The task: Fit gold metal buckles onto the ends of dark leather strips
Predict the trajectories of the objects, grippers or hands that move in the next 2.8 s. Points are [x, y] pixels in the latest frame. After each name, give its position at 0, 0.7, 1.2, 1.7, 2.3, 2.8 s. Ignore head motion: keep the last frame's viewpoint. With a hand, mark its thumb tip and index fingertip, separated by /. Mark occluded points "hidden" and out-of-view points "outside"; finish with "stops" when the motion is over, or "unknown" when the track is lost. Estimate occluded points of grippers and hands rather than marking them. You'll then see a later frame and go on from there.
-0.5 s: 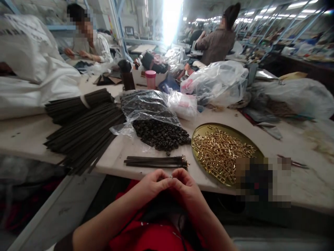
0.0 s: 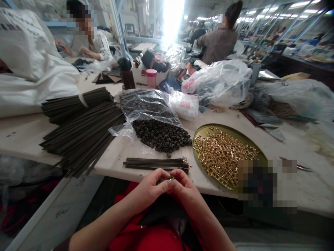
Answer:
dark leather strip with gold buckle: [168, 180] [170, 180] [172, 180] [175, 180] [169, 180] [169, 181]

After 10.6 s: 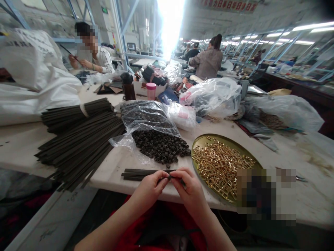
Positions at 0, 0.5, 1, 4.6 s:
dark leather strip with gold buckle: [166, 179] [164, 180] [161, 181] [170, 196]
small dark leather loop: [170, 177] [169, 178] [166, 179] [172, 195]
right hand: [174, 179]/[170, 177] [172, 179]/[168, 177] [173, 183]/[167, 180] [175, 196]/[171, 192]

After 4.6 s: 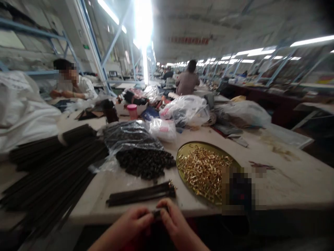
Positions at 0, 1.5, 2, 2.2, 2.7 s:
dark leather strip with gold buckle: [156, 214] [156, 220] [155, 217] [154, 218] [152, 223]
small dark leather loop: [158, 213] [157, 219] [156, 217] [155, 217] [154, 223]
right hand: [160, 212]/[157, 210] [160, 217]/[156, 213] [162, 211]/[154, 210] [160, 213]/[154, 211] [159, 216]/[160, 220]

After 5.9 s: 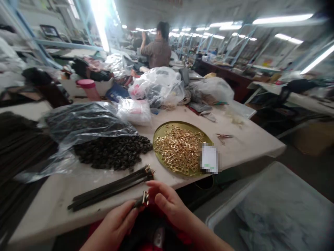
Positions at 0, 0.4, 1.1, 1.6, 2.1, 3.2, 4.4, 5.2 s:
dark leather strip with gold buckle: [139, 203] [132, 205] [127, 206] [140, 203] [133, 207] hidden hidden hidden
bunch of buckled leather strips: [112, 189] [112, 189] [112, 189] [112, 189] [112, 189] [114, 204] [331, 213] outside
small dark leather loop: [139, 203] [132, 205] [127, 206] [141, 202] [134, 206] hidden hidden hidden
left hand: [142, 207]/[146, 211] [129, 206]/[137, 220] [123, 213]/[128, 213] [139, 204]/[142, 217] [129, 212]/[131, 211] [130, 193]/[131, 193] [195, 193]/[199, 180] [179, 185]/[189, 183]
right hand: [156, 199]/[147, 186] [138, 198]/[137, 199] [131, 209]/[129, 201] [145, 196]/[147, 199] [138, 203]/[142, 203] unknown

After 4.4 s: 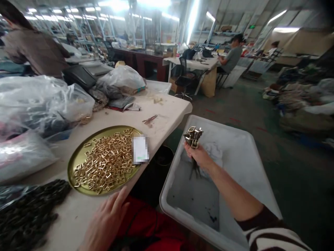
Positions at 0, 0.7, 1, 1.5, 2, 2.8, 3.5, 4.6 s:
bunch of buckled leather strips: [194, 150] [196, 201] [189, 202] [187, 207] hidden hidden hidden hidden
left hand: [128, 204]/[128, 188] [122, 202]/[130, 192] [121, 202]/[130, 192] [123, 203]/[129, 195] outside/[96, 235] outside unknown
right hand: [183, 145]/[182, 149] [184, 198]/[185, 195] [178, 199]/[178, 196] [186, 189]/[186, 188] [116, 230]/[112, 229] unknown

